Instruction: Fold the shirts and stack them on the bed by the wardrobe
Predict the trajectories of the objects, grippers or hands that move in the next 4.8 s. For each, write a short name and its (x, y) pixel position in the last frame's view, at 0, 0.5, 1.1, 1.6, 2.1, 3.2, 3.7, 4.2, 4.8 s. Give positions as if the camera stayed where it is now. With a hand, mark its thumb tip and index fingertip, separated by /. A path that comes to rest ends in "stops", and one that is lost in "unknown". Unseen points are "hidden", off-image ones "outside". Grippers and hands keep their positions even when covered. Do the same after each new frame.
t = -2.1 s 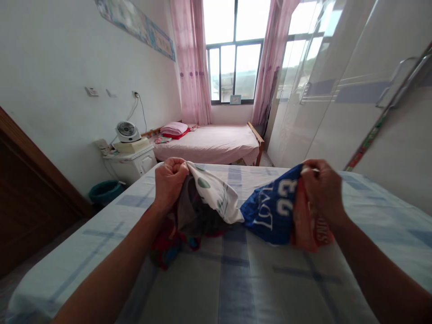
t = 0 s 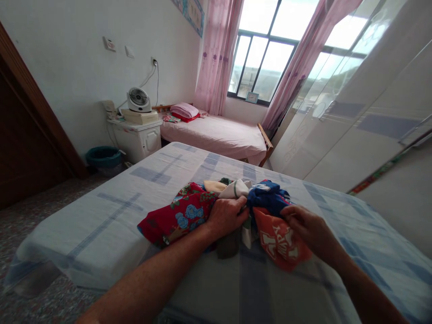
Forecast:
red floral shirt: (177, 216) (177, 216) (177, 216) (177, 216) (177, 216) (177, 216) (177, 216) (177, 216) (145, 191)
orange printed shirt: (280, 238) (286, 241) (283, 241) (290, 233) (300, 222) (287, 175) (238, 159) stops
blue number 23 jersey: (268, 196) (268, 196) (268, 196) (268, 196) (268, 196) (269, 164) (182, 143) (180, 150) (180, 150)
white and green shirt: (236, 194) (237, 195) (236, 195) (235, 194) (237, 193) (260, 159) (201, 150) (192, 159) (192, 159)
dark gray shirt: (228, 245) (228, 246) (226, 247) (226, 246) (228, 247) (303, 185) (224, 182) (226, 186) (228, 191)
left hand: (248, 208)/(244, 207) (249, 207)/(243, 210) (248, 207)/(244, 210) (248, 207)/(243, 210) (246, 207)/(242, 210) (220, 129)/(217, 132) (187, 157)/(182, 160) (192, 173)/(189, 162) (199, 196)/(203, 193)
right hand: (286, 216)/(280, 216) (265, 230)/(262, 233) (269, 229)/(267, 233) (293, 200)/(291, 200) (313, 185)/(306, 182) (301, 213)/(296, 209) (294, 214)/(288, 209) stops

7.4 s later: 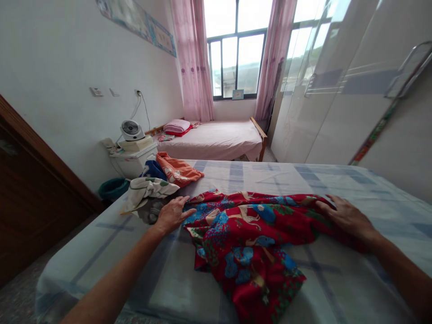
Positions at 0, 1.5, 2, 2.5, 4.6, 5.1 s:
red floral shirt: (253, 236) (274, 217) (276, 252) (273, 238) (273, 241) (267, 232)
left hand: (192, 209)/(190, 199) (217, 206)/(223, 206) (208, 198)/(206, 190) (210, 190)/(212, 191) (208, 189)/(201, 191) (211, 189)/(207, 186)

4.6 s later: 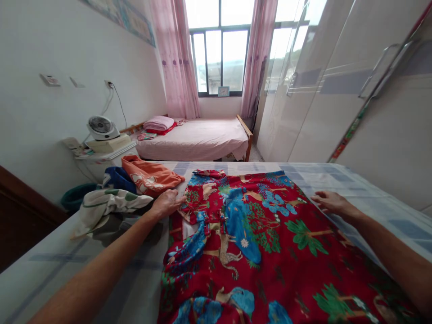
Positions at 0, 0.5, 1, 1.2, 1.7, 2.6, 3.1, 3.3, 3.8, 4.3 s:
red floral shirt: (260, 248) (254, 239) (255, 209) (248, 147) (248, 193) (250, 206) stops
left hand: (187, 196)/(180, 199) (191, 196)/(188, 193) (183, 155)/(187, 151) (171, 108)/(173, 97) (194, 218)/(197, 209) (191, 220)/(195, 208) (190, 222)/(195, 217) (190, 212)/(195, 203) (213, 233)/(215, 219) (215, 213)/(216, 199)
right hand: (309, 195)/(310, 197) (291, 185)/(287, 182) (307, 151)/(305, 144) (337, 107)/(342, 94) (321, 213)/(313, 203) (328, 215)/(321, 205) (333, 221)/(324, 210) (323, 212)/(319, 198) (311, 219)/(306, 208) (269, 190)/(265, 182)

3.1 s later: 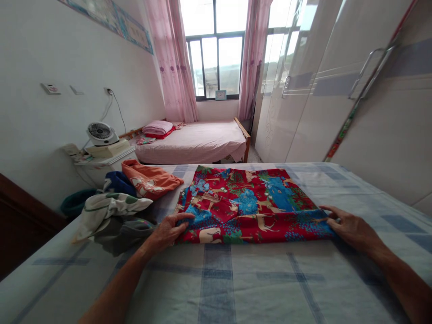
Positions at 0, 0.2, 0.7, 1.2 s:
left hand: (190, 223)/(195, 218) (189, 213)/(194, 205) (212, 234)/(214, 219) (214, 214)/(215, 201)
right hand: (328, 219)/(320, 208) (317, 210)/(313, 197) (308, 218)/(303, 208) (266, 190)/(263, 183)

